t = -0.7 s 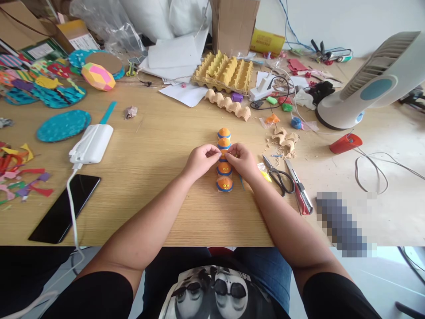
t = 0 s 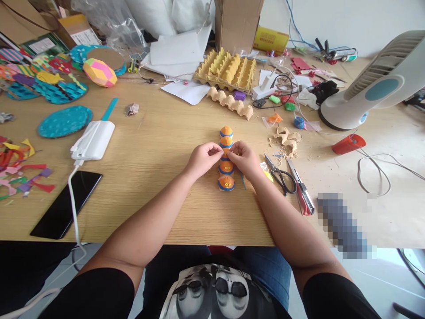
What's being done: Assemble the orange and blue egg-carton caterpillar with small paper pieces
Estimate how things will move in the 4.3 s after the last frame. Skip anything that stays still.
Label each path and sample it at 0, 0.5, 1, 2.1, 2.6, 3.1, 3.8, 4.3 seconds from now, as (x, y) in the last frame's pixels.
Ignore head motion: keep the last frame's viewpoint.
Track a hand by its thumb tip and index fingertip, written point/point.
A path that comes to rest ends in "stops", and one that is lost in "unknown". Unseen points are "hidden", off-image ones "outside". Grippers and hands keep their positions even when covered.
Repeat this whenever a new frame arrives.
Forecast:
tiny yellow paper piece: (225, 152) (225, 151) (226, 151) (221, 144) (233, 151) stops
left hand: (223, 153)/(222, 153) (223, 153)/(222, 153) (224, 152)/(223, 153) (218, 147)/(220, 146) (229, 158)/(230, 152) (227, 155)/(227, 156) (228, 153)/(229, 150) (227, 154)/(231, 146)
right hand: (227, 153)/(230, 152) (227, 154)/(230, 151) (229, 152)/(231, 151) (251, 144)/(258, 139) (260, 131)/(243, 139) (246, 144)/(227, 138) (231, 152)/(228, 151) (235, 150)/(233, 152)

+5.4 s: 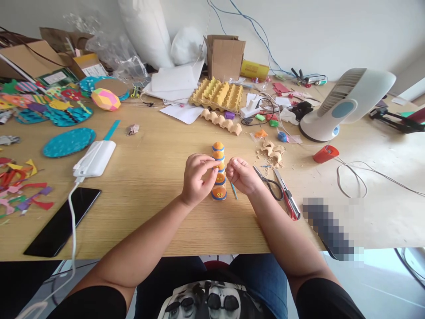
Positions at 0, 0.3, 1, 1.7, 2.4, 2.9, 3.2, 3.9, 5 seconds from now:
right hand: (232, 160)/(233, 166) (231, 163)/(233, 168) (221, 165)/(226, 181) (223, 168)/(222, 170) (222, 166)/(222, 175) (224, 165)/(224, 176) (224, 165)/(229, 179) (223, 167)/(222, 170) (222, 170)/(223, 174)

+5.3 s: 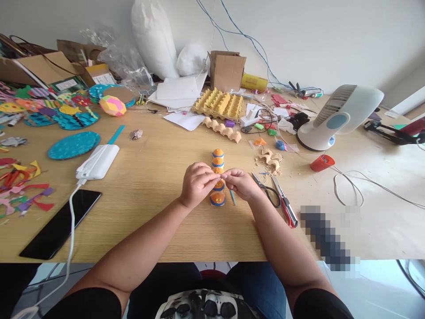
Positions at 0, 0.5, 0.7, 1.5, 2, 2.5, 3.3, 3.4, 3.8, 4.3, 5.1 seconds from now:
tiny yellow paper piece: (221, 176) (219, 175) (220, 173) (222, 174) (221, 173) (211, 165) (218, 169) (219, 170) stops
left hand: (219, 177)/(220, 176) (217, 174)/(219, 173) (217, 175)/(219, 174) (219, 177)/(221, 174) (219, 176)/(220, 173) (210, 168)/(211, 163) (214, 170)/(217, 168) (215, 172)/(219, 169) (220, 176)/(221, 175) (219, 175)/(220, 171) (218, 174)/(221, 171)
right hand: (222, 175)/(223, 179) (229, 173)/(227, 173) (225, 171)/(222, 175) (228, 166)/(230, 179) (228, 167)/(227, 175) (228, 165)/(230, 176) (224, 168)/(225, 177) (223, 170)/(223, 177) (221, 171)/(224, 185) stops

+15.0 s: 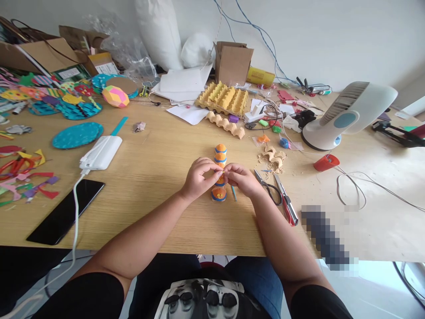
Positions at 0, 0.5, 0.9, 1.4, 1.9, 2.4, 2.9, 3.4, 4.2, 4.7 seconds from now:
tiny yellow paper piece: (223, 171) (224, 171) (223, 170) (223, 170) (223, 169) (223, 168) (222, 167) (220, 164) stops
left hand: (222, 171)/(222, 172) (222, 172)/(222, 172) (221, 173)/(222, 173) (221, 172)/(221, 172) (221, 170)/(221, 170) (222, 170)/(221, 171) (221, 167)/(220, 168) (218, 164)/(217, 165) stops
right hand: (224, 172)/(224, 174) (224, 172)/(225, 173) (223, 173)/(223, 175) (222, 173)/(223, 174) (222, 172)/(223, 174) (222, 172)/(223, 175) (221, 172)/(223, 173) (228, 168)/(226, 168) (233, 166)/(231, 158) (235, 165)/(236, 156)

